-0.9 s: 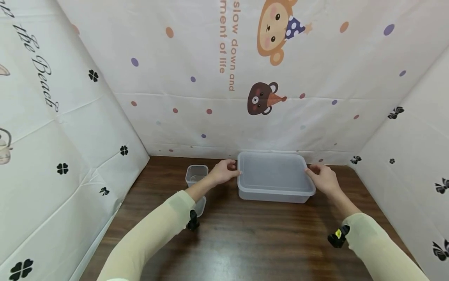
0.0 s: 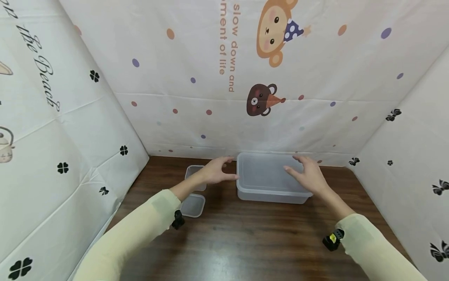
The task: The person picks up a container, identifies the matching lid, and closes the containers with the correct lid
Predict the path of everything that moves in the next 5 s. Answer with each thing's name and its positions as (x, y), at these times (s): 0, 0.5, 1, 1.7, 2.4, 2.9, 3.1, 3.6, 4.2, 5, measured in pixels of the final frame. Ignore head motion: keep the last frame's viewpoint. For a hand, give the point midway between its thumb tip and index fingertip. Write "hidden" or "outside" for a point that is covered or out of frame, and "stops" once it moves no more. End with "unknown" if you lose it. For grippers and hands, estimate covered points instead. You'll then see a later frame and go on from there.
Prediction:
left hand: (237, 168) (230, 168) (222, 167) (210, 167) (201, 170) (196, 171) (192, 171) (186, 175) (181, 182) (182, 191)
right hand: (292, 162) (282, 163) (271, 166) (258, 166) (246, 168) (239, 168) (236, 169) (230, 170) (222, 175) (213, 187)

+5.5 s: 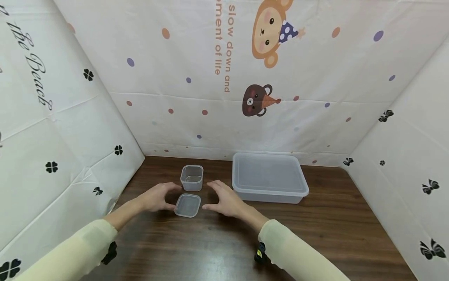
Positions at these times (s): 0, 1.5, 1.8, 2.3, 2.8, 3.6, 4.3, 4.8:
right hand: (205, 196) (198, 208) stops

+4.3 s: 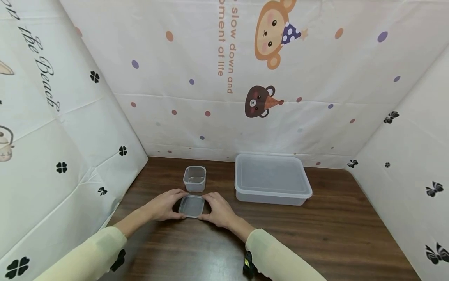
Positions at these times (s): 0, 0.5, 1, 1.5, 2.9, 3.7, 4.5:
small square translucent plastic lid: (192, 206) (191, 206) (193, 204) (193, 204) (194, 201) (194, 196) (194, 192)
left hand: (188, 207) (187, 207) (189, 204) (189, 203) (189, 202) (188, 200) (185, 197)
right hand: (200, 209) (200, 208) (202, 206) (202, 205) (204, 204) (206, 199) (207, 194)

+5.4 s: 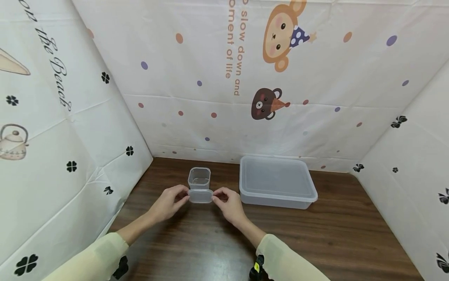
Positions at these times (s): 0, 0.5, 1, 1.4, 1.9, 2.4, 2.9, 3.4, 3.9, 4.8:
small square translucent plastic lid: (201, 196) (200, 197) (202, 194) (203, 195) (202, 196) (201, 195) (201, 194) (201, 188) (200, 180) (200, 169)
left hand: (190, 198) (189, 196) (192, 192) (195, 195) (194, 199) (194, 197) (194, 197) (194, 190) (193, 182) (193, 171)
right hand: (213, 199) (212, 199) (215, 194) (215, 192) (211, 195) (207, 198) (207, 198) (207, 191) (207, 183) (207, 171)

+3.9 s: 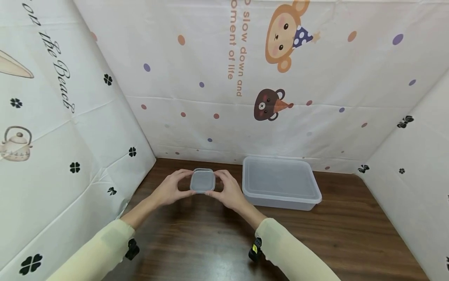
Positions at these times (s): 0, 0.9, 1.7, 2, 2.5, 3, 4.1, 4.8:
small square translucent plastic lid: (203, 182) (202, 170) (203, 169) (202, 170) (202, 174) stops
left hand: (196, 183) (195, 172) (195, 170) (195, 172) (194, 175) (195, 178) stops
right hand: (209, 184) (210, 172) (210, 171) (209, 173) (208, 177) (209, 179) stops

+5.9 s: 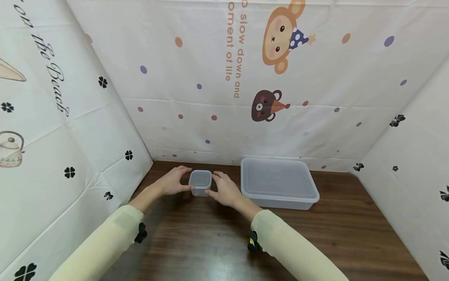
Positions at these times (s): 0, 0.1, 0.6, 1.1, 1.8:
left hand: (193, 179) (194, 178) (207, 178) (214, 177) (213, 165)
right hand: (209, 184) (210, 185) (216, 189) (221, 196) (245, 187)

